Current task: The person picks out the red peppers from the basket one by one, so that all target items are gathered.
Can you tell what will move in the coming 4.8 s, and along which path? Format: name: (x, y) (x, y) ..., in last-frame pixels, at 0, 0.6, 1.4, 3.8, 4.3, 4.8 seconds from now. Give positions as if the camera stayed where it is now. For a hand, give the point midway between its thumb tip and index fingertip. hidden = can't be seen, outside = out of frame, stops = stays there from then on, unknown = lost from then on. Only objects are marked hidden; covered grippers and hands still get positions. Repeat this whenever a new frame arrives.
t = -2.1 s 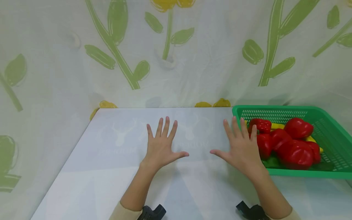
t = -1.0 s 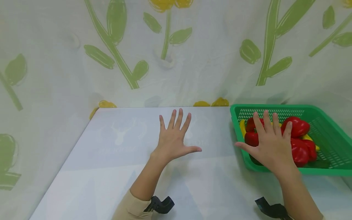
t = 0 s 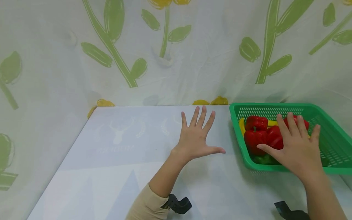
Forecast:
green plastic basket: (294, 137) (294, 137) (294, 137) (295, 138) (290, 137) (282, 136)
red bell pepper: (255, 141) (255, 141) (255, 141) (258, 143) (250, 140) (243, 139)
red bell pepper: (256, 123) (256, 123) (256, 123) (256, 123) (252, 122) (245, 121)
red bell pepper: (294, 150) (294, 150) (294, 150) (292, 151) (283, 149) (274, 148)
left hand: (218, 132) (238, 141) (258, 152) (253, 148) (244, 146) (235, 144)
right hand: (269, 131) (290, 135) (318, 144) unknown

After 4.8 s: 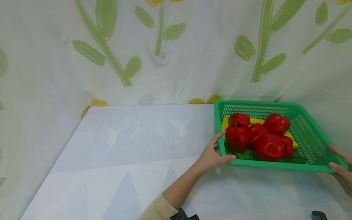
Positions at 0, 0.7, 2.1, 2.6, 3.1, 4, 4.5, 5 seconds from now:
red bell pepper: (240, 120) (241, 120) (242, 120) (244, 120) (245, 121) (247, 121) (248, 121) (250, 122)
right hand: (328, 153) (327, 153) (325, 154) (326, 154) (323, 154) (319, 154) stops

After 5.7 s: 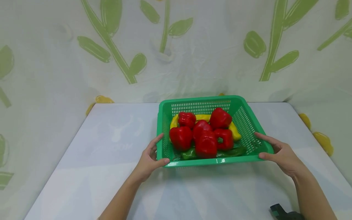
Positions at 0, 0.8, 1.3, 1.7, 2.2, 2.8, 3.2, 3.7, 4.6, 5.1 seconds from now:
red bell pepper: (181, 137) (181, 138) (181, 138) (181, 138) (181, 138) (184, 136) (186, 135) (184, 133) (156, 114) (144, 116)
left hand: (165, 147) (165, 147) (152, 136) (160, 129) (181, 125) (187, 133) (189, 134) (186, 129) (154, 111) (139, 111)

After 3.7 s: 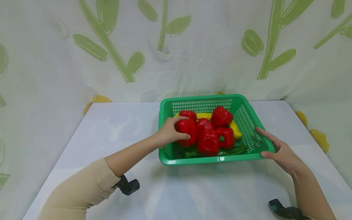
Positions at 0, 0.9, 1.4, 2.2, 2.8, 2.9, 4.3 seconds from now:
red bell pepper: (186, 131) (157, 113) (145, 115) (147, 120) (150, 117) (150, 117) (151, 114)
left hand: (188, 128) (155, 109) (140, 110) (144, 114) (146, 111) (146, 112) (151, 101)

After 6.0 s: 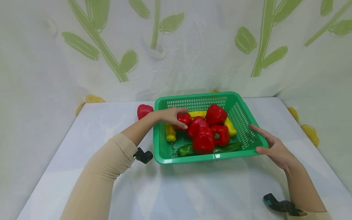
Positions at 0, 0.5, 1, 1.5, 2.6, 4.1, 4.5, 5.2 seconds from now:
red bell pepper: (184, 120) (184, 120) (184, 116) (176, 107) (152, 96) (127, 113) (129, 116) (127, 116)
left hand: (186, 119) (186, 121) (186, 117) (180, 107) (154, 98) (126, 115) stops

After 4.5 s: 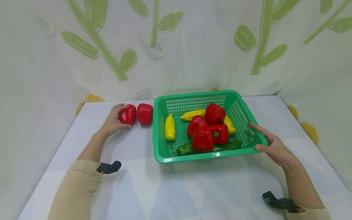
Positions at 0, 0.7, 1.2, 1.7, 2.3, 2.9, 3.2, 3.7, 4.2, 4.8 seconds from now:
left hand: (127, 116) (126, 115) (129, 109) (139, 109) (152, 110) (174, 119) (186, 126) (197, 129) (203, 133) (202, 138)

